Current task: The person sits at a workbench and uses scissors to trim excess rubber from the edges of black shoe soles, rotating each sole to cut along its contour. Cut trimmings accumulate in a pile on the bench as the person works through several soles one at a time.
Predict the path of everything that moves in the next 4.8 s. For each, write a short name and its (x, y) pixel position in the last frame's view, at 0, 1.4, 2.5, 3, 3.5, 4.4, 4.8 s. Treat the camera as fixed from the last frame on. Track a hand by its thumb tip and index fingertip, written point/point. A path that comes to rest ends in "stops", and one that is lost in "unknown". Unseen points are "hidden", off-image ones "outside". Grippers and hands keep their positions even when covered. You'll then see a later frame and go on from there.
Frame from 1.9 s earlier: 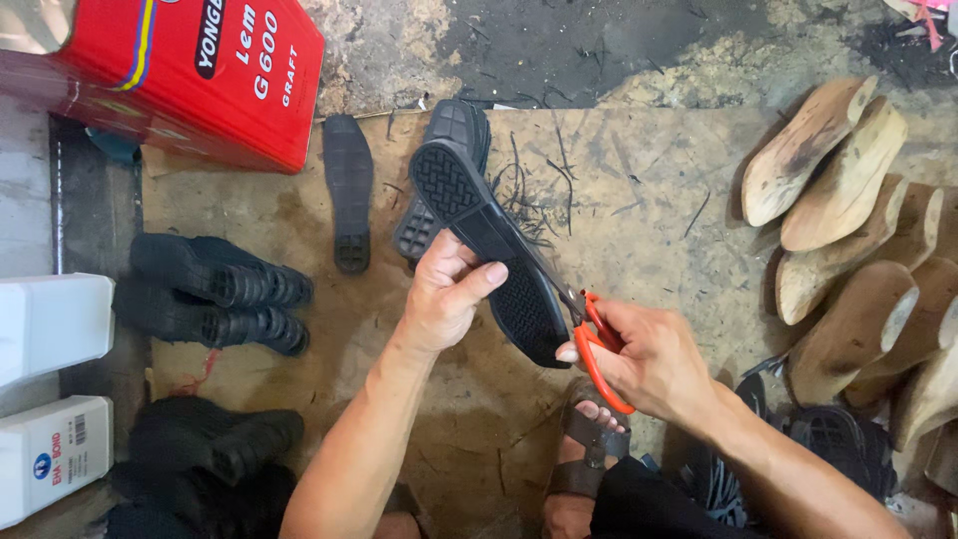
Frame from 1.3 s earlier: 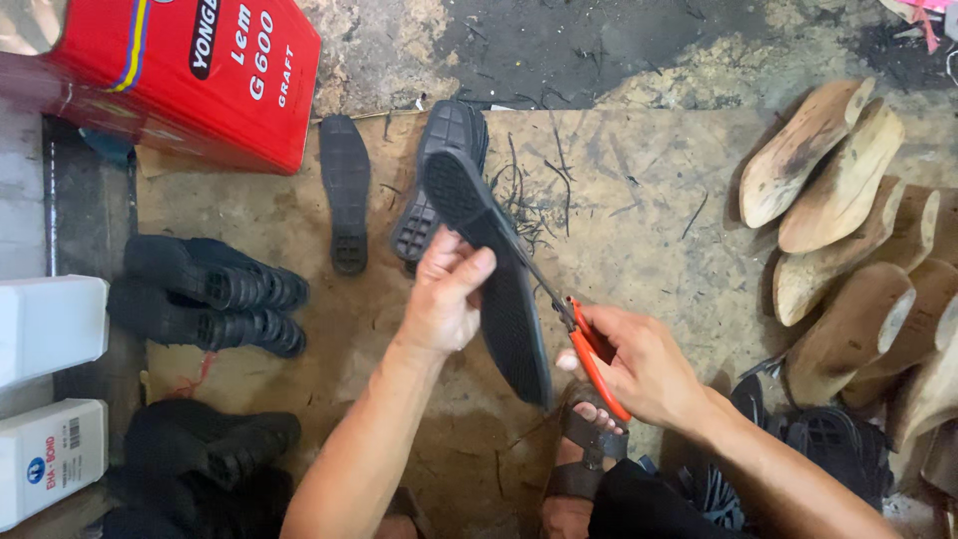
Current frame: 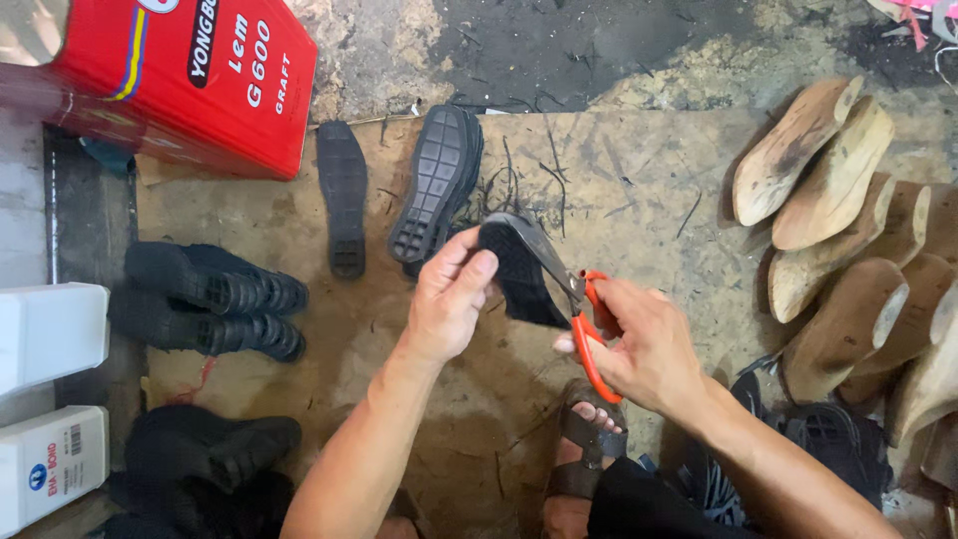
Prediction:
orange-handled scissors: (590, 316) (584, 283) (596, 293) (591, 280) (582, 267) (573, 282) (567, 286)
black rubber shoe sole: (519, 273) (448, 314) (509, 362) (477, 317) (285, 110) (311, 199) (336, 251)
left hand: (492, 257)/(504, 233) (413, 225)/(473, 194) (474, 244)/(528, 279) (460, 233)/(504, 242) (328, 181)/(269, 170) (363, 246)/(325, 223) (436, 226)/(403, 199)
right hand: (559, 345)/(596, 309) (582, 361)/(598, 336) (592, 336)/(628, 312) (586, 320)/(623, 300) (572, 303)/(605, 286) (573, 312)/(602, 307) (567, 318)/(587, 303)

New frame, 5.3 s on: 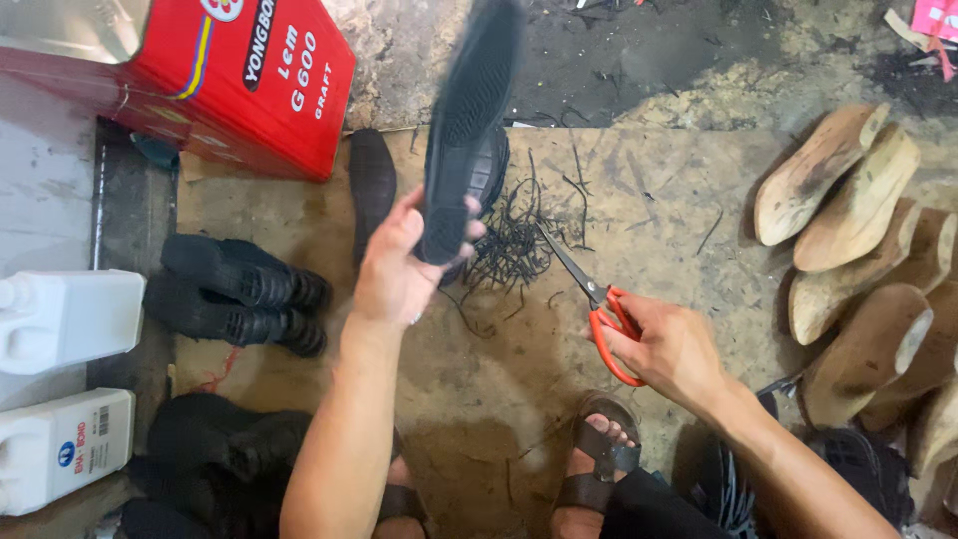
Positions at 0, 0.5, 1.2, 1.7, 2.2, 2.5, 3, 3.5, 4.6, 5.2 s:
orange-handled scissors: (594, 296) (608, 308) (610, 324) (608, 333) (596, 331) (600, 336) (594, 344) (593, 331) (586, 329) (582, 329)
black rubber shoe sole: (465, 135) (442, 209) (482, 226) (446, 207) (465, 215) (477, 224) (456, 213) (497, 229) (501, 250) (501, 253)
left hand: (417, 215)/(443, 179) (488, 258)/(483, 217) (512, 282)/(506, 233) (495, 286)/(489, 230) (500, 295)/(501, 235) (492, 298)/(497, 237) (484, 283)/(489, 244) (510, 292)/(516, 243) (520, 285)/(520, 250) (509, 260)/(508, 235)
right hand: (595, 328)/(617, 318) (596, 357)/(619, 318) (597, 375)/(640, 351) (607, 387)/(635, 359) (593, 386)/(618, 345) (601, 385)/(621, 361) (597, 397)/(611, 367) (585, 377)/(605, 354) (585, 370)/(589, 348) (575, 368)/(574, 353)

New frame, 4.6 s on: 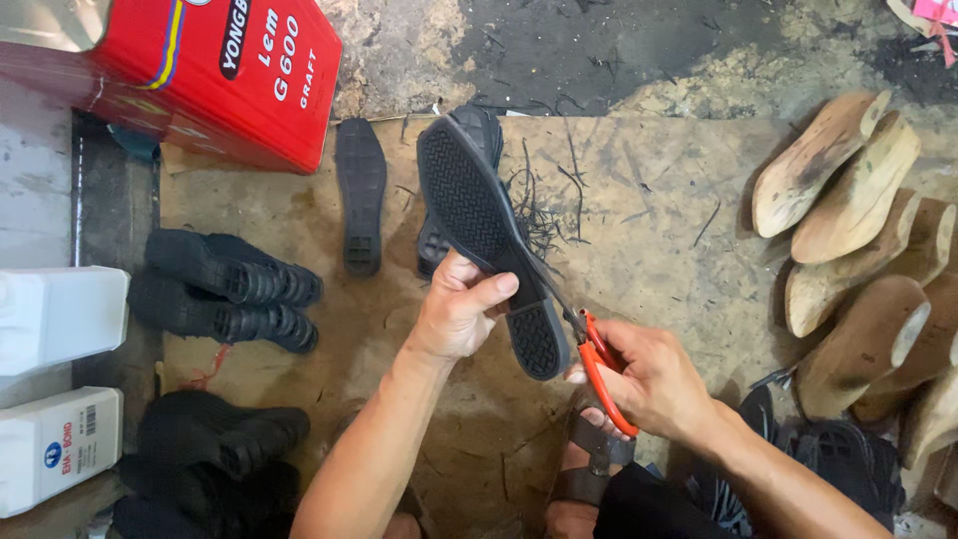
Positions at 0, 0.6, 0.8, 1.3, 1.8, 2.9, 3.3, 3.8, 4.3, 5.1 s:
orange-handled scissors: (579, 328) (575, 328) (574, 326) (589, 312) (594, 311) (600, 301) (601, 294) (598, 290) (598, 296) (598, 298)
black rubber shoe sole: (491, 247) (491, 250) (491, 250) (532, 274) (524, 274) (531, 277) (533, 271) (547, 289) (543, 288) (529, 276)
left hand: (511, 284)/(511, 248) (499, 258)/(498, 232) (498, 255)/(497, 230) (538, 280)/(541, 248) (529, 284)/(534, 255) (539, 296)/(549, 265) (531, 291)/(545, 264) (539, 292)/(552, 277) (536, 294)/(553, 276) (516, 276)/(531, 247)
right hand: (578, 371)/(583, 347) (568, 368)/(567, 352) (568, 369)/(566, 349) (580, 335)/(582, 312) (588, 350)/(604, 335) (584, 343)/(608, 326) (586, 338)/(614, 325) (582, 336)/(612, 302) (584, 342)/(614, 324) (586, 352)/(622, 330)

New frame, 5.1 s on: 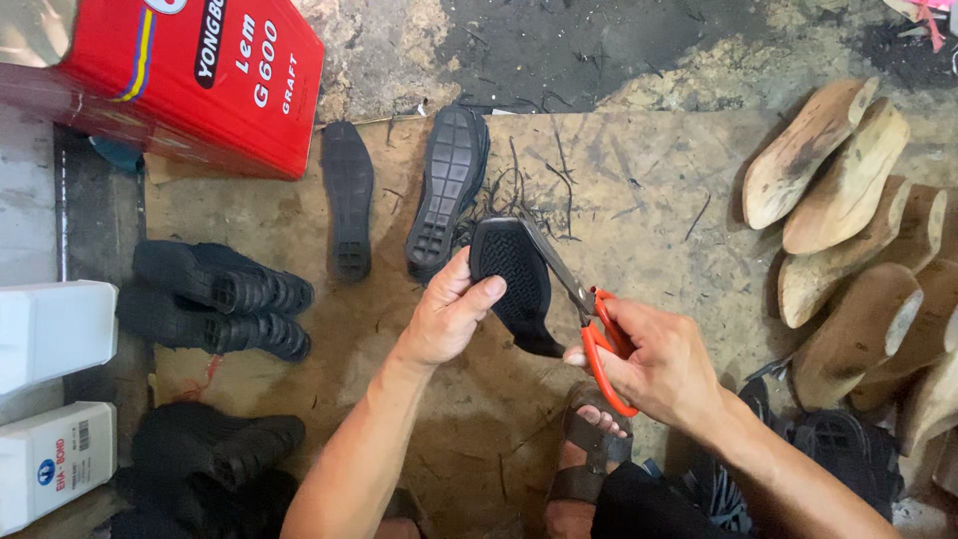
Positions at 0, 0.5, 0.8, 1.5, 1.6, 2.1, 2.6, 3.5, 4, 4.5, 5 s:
orange-handled scissors: (585, 302) (589, 323) (582, 318) (591, 313) (595, 302) (675, 253) (588, 310) (575, 307) (569, 318) (574, 317) (577, 313)
black rubber shoe sole: (515, 281) (464, 277) (466, 280) (472, 290) (488, 303) (601, 278) (420, 214) (436, 225) (431, 226) (441, 229) (453, 231)
left hand: (501, 282)/(515, 252) (454, 278)/(464, 247) (454, 285)/(464, 254) (463, 295)/(476, 265) (479, 307)/(494, 277) (559, 345)/(582, 339) (456, 249)/(463, 221) (461, 263)/(466, 227) (457, 270)/(458, 238) (466, 279)/(472, 241) (465, 279)/(468, 227)
right hand: (574, 357)/(610, 334) (588, 376)/(617, 351) (578, 374)/(598, 336) (589, 363)/(612, 343) (584, 355)/(597, 330) (617, 314)/(633, 305) (577, 352)/(599, 328) (559, 353)/(603, 335) (562, 365)/(599, 344) (569, 366)/(594, 336) (571, 356)/(597, 339)

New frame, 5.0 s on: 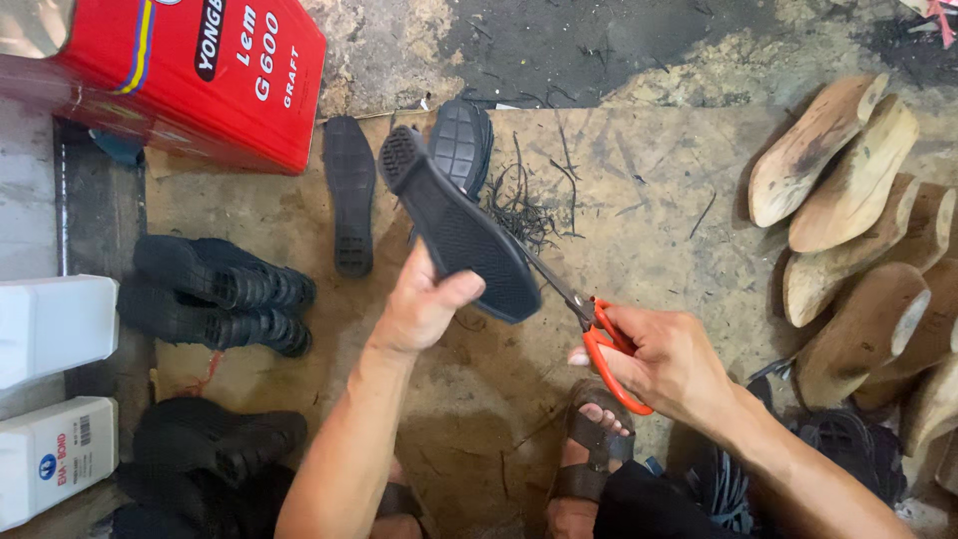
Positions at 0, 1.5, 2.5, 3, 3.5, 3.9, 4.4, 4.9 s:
orange-handled scissors: (584, 311) (564, 308) (568, 309) (572, 295) (591, 323) (603, 301) (586, 291) (592, 283)
black rubber shoe sole: (458, 228) (475, 247) (451, 248) (522, 294) (467, 293) (431, 286) (484, 346) (454, 318)
left hand: (470, 276)/(473, 224) (492, 272)/(492, 235) (436, 234)/(443, 204) (507, 280)/(516, 250) (477, 296)/(492, 253) (471, 299)/(479, 211) (450, 235)/(522, 257) (451, 227)/(500, 228)
right hand: (577, 355)/(603, 338) (554, 359)/(585, 337) (558, 352)/(583, 344) (556, 355)/(600, 323) (593, 382)/(628, 350) (596, 350)/(626, 330) (582, 339)/(617, 303) (595, 326)/(624, 304)

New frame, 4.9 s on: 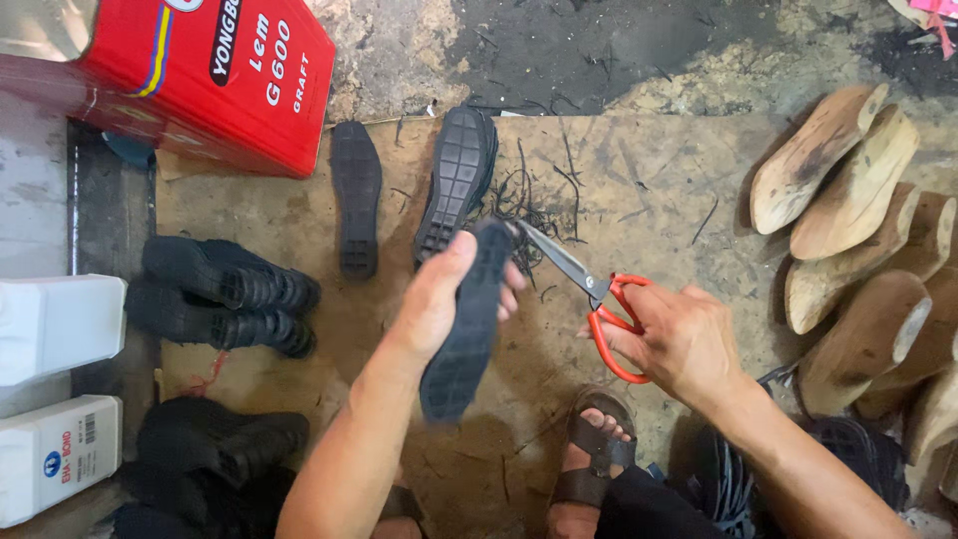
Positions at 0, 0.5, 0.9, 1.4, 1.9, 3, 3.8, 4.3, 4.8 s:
orange-handled scissors: (596, 289) (588, 289) (581, 290) (582, 295) (584, 298) (579, 325) (572, 331) (572, 333) (561, 334)
black rubber shoe sole: (469, 322) (337, 194) (338, 204) (358, 208) stops
black rubber shoe sole: (455, 183) (455, 183) (455, 183) (453, 181) (420, 173) (431, 225) (453, 228) (448, 228) (453, 236)
left hand: (458, 233)/(506, 235) (355, 223)/(305, 204) (375, 244)/(335, 219) (469, 245)/(427, 205) (423, 245)/(444, 213) (466, 279)/(467, 242) (486, 298)/(493, 260) (463, 263)/(464, 228) (471, 272)/(473, 240)
right hand: (598, 331)/(627, 310) (589, 325)/(621, 319) (580, 326)/(611, 319) (582, 332)/(604, 310) (578, 337)/(605, 330) (571, 376)/(611, 357) (572, 378)/(598, 356) (570, 381)/(595, 362) (558, 382)/(578, 360)

